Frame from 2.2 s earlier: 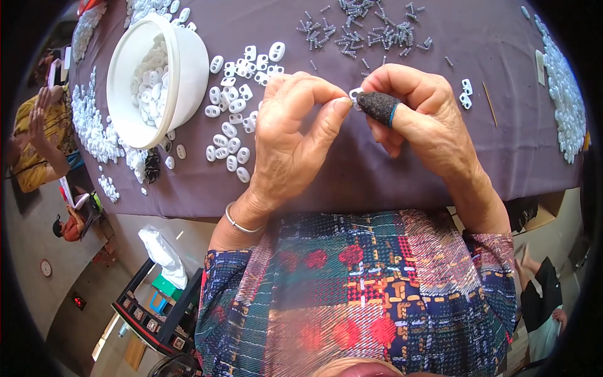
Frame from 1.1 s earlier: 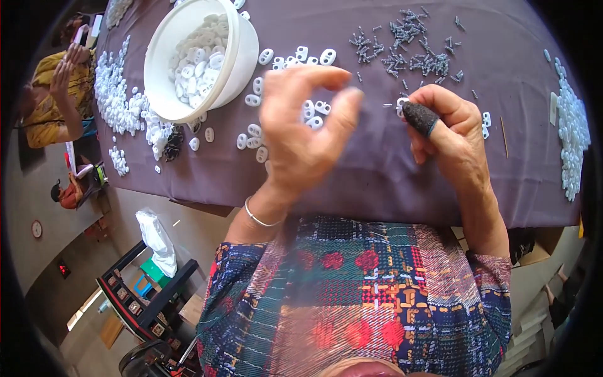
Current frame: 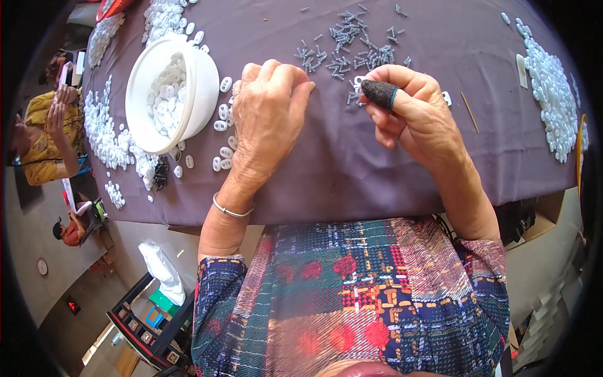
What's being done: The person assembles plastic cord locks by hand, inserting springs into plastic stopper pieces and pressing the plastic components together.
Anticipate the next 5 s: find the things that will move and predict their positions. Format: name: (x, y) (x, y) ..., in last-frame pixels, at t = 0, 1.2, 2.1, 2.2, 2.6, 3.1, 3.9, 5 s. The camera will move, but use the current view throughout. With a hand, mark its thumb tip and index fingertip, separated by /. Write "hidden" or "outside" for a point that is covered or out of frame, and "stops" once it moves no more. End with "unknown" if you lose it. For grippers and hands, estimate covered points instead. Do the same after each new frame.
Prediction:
white plastic cord lock plunger: (361, 85) (349, 102) (373, 79) (371, 80) (371, 81) (355, 104) (350, 114) (350, 106)
left hand: (306, 86)/(298, 81) (343, 104)/(340, 102) (344, 104)/(333, 97) (343, 102)/(334, 95) (337, 96)/(332, 89) (336, 116)/(330, 104) (341, 118)/(336, 104) (328, 102)/(331, 97)
right hand: (370, 82)/(362, 89) (370, 112)/(355, 109) (391, 92)/(380, 83) (392, 89)/(377, 81) (391, 93)/(376, 83) (372, 111)/(365, 105) (380, 121)/(363, 114) (361, 105)/(358, 112)

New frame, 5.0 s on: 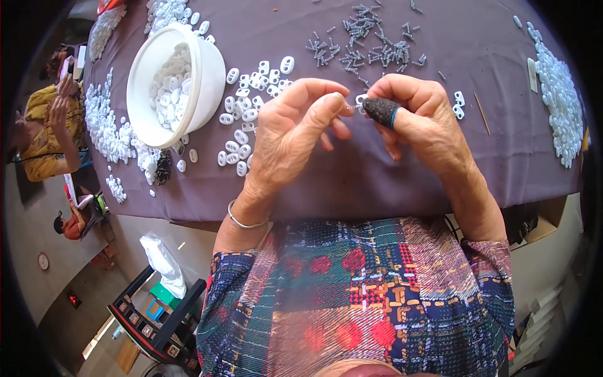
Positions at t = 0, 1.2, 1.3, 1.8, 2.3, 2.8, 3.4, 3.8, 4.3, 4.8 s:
white plastic cord lock plunger: (362, 103) (369, 92) (366, 93) (369, 95) (366, 97) (370, 99) (369, 101) (369, 102) (369, 103) (367, 108)
white oval cord lock housing: (287, 65) (289, 61) (289, 64) (337, 97) (346, 104) (350, 105) (351, 108) (350, 108) (353, 110) (359, 113)
small metal coil spring: (352, 107) (358, 94) (355, 95) (358, 98) (357, 101) (360, 103) (361, 105) (361, 107) (362, 108) hidden
left hand: (340, 99)/(342, 93) (289, 62)/(277, 53) (291, 62)/(278, 55) (322, 93)/(333, 85) (333, 100)/(342, 97) (335, 101)/(342, 99) (339, 101)/(345, 99) (335, 101)/(343, 100) (337, 106)/(344, 102) (348, 111)/(351, 106)
right hand: (372, 102)/(369, 110) (376, 92)/(374, 101) (375, 93)/(373, 100) (378, 97)/(372, 100) (381, 102)/(374, 102) (394, 113)/(377, 103) (394, 108)/(379, 104) (393, 108)/(380, 105) (392, 112)/(380, 108) (390, 115)/(379, 113)

